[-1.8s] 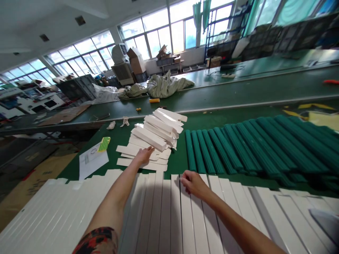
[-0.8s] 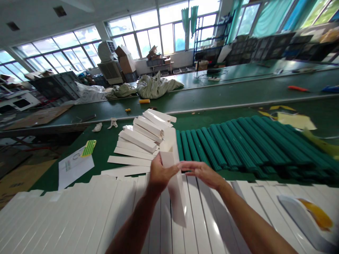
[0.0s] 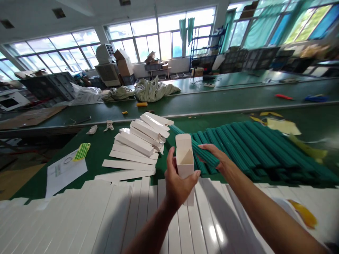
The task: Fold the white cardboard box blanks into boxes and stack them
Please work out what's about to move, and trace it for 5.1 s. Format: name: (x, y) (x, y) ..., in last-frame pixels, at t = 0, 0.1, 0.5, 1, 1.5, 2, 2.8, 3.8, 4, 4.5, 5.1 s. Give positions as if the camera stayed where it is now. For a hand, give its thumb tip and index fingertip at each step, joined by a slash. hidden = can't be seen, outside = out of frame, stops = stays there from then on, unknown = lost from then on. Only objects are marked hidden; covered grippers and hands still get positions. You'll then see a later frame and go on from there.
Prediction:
long white cardboard box: (186, 169) (196, 169) (229, 184) (241, 196) (239, 190) (244, 202) (238, 199) (238, 208) (236, 207) (248, 204) (258, 213)
green ribbed sponge roller: (195, 147) (220, 140) hidden (319, 100) (235, 177) hidden hidden hidden hidden hidden hidden
left hand: (196, 170)/(173, 149) (206, 174)/(177, 147) (246, 192)/(209, 154) (262, 207)/(217, 163) (251, 198)/(222, 164) (251, 199)/(242, 168) (240, 185)/(246, 164) (247, 192)/(258, 174) (242, 191)/(258, 174) (236, 188)/(267, 182) (239, 193)/(275, 187)
right hand: (197, 145)/(197, 153) (226, 145)/(222, 149) (338, 162)/(323, 136) (272, 196)/(263, 180) (281, 196)/(260, 158) (261, 175)/(239, 165) (242, 188)/(236, 159) (218, 186)/(231, 155) (219, 186)/(233, 156) (275, 208)/(275, 175) outside

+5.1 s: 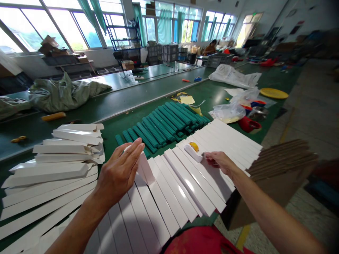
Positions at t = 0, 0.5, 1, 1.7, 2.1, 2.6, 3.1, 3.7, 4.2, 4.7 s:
long white cardboard box: (144, 166) (144, 166) (144, 165) (145, 165) (145, 165) (145, 165) (144, 165) (138, 166) (135, 168) (134, 161)
left hand: (137, 160)/(146, 144) (137, 159)/(146, 144) (137, 158)/(145, 143) (138, 157)/(146, 143) (138, 157)/(147, 143) (138, 157)/(146, 143) (137, 157)/(145, 143) (133, 160)/(141, 145) (134, 161)/(139, 149) (135, 161)/(128, 148)
right hand: (204, 152)/(207, 158) (206, 158)/(207, 158) (208, 160)/(209, 159) (211, 162)/(208, 160) unknown

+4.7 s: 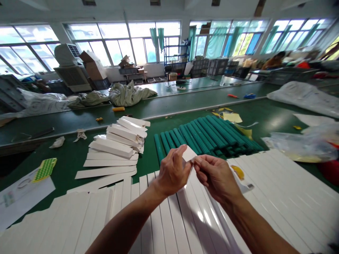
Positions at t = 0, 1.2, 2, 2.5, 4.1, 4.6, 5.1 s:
long white cardboard box: (189, 161) (175, 161) (113, 213) (122, 213) stops
long white cardboard box: (112, 147) (112, 147) (112, 147) (113, 148) (154, 186) (194, 162) (204, 175)
green ribbed sponge roller: (159, 149) (159, 149) (156, 147) (167, 143) (203, 142) hidden hidden
left hand: (189, 162)/(188, 148) (184, 155)/(180, 147) (122, 181)/(123, 175) (117, 156)/(120, 147) (155, 158)/(144, 152) (195, 170)/(183, 150) (203, 177)/(190, 160)
right hand: (196, 157)/(197, 167) (172, 189)/(181, 198) (159, 162)/(161, 158) (177, 146)/(179, 145) (200, 144)/(206, 138) unknown

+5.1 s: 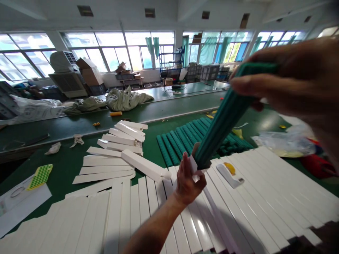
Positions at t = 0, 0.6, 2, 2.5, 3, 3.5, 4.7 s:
long white cardboard box: (197, 168) (185, 161) (183, 166) (184, 164) (183, 164) (184, 162) (191, 160)
left hand: (197, 171)/(184, 155) (189, 166)/(177, 152) (181, 159)/(184, 147) (182, 155)/(187, 149) (180, 159)/(189, 150) (180, 157)/(191, 149) (181, 159)/(191, 150)

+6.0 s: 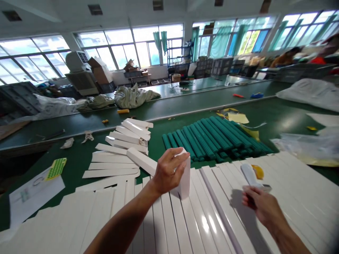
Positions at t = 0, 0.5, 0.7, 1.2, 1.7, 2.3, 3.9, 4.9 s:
long white cardboard box: (184, 175) (182, 168) (181, 168) (178, 168) (151, 192) (123, 227) (125, 211) (125, 211)
long white cardboard box: (144, 162) (144, 162) (144, 162) (144, 162) (144, 162) (146, 164) (167, 151) (182, 165)
green ribbed sponge roller: (166, 142) (166, 142) (166, 142) (166, 142) (166, 142) (166, 142) hidden (200, 105)
left hand: (182, 162)/(189, 154) (184, 162)/(180, 142) (184, 163)/(176, 142) (188, 173)/(187, 158) (159, 160)/(150, 147) (133, 182)/(126, 172) (178, 156)/(152, 141) (195, 166)/(169, 147)
right hand: (238, 182)/(245, 185) (188, 156)/(189, 158) (185, 156)/(192, 152) (187, 160)/(193, 164) (181, 174)/(184, 176) (165, 177)/(166, 169) unknown

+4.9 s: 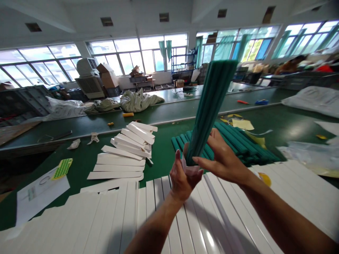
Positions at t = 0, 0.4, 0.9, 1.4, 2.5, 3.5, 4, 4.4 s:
long white cardboard box: (191, 169) (190, 165) (191, 169) (186, 170) (189, 174) (195, 178) (196, 173) (200, 176)
green ribbed sponge roller: (209, 113) (190, 154) (189, 161) hidden hidden hidden hidden hidden
left hand: (203, 172)/(177, 152) (199, 168)/(179, 151) (193, 173)/(183, 153) (179, 160)/(176, 150) (184, 162)/(193, 156) (183, 169)/(197, 158) (181, 157)/(192, 147) (184, 163)/(195, 154)
right hand: (196, 156)/(194, 147) (197, 157)/(192, 140) (196, 154)/(187, 153) (187, 154)/(183, 150) (178, 169)/(183, 145) (179, 175)/(180, 146) (289, 188)/(282, 184) (273, 181)/(271, 183)

